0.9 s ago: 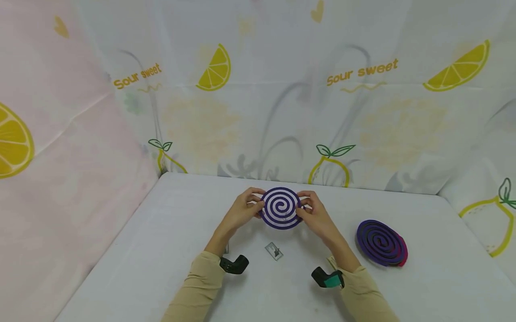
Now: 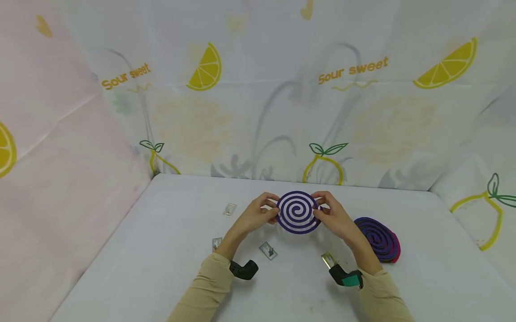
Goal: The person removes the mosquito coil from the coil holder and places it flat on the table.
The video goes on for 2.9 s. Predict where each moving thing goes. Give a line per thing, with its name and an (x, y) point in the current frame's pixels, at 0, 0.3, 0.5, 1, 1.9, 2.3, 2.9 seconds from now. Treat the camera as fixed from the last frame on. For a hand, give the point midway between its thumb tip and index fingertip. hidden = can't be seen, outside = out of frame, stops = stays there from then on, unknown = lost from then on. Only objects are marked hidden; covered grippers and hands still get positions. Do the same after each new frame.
single purple spiral mosquito coil: (298, 212) (307, 213) (314, 214) (326, 216) (353, 224) (364, 228) (375, 235)
left hand: (275, 206) (284, 207) (290, 208) (302, 212) (330, 221) (338, 226) (350, 232)
right hand: (309, 205) (318, 206) (324, 205) (335, 207) (363, 214) (372, 218) (383, 225)

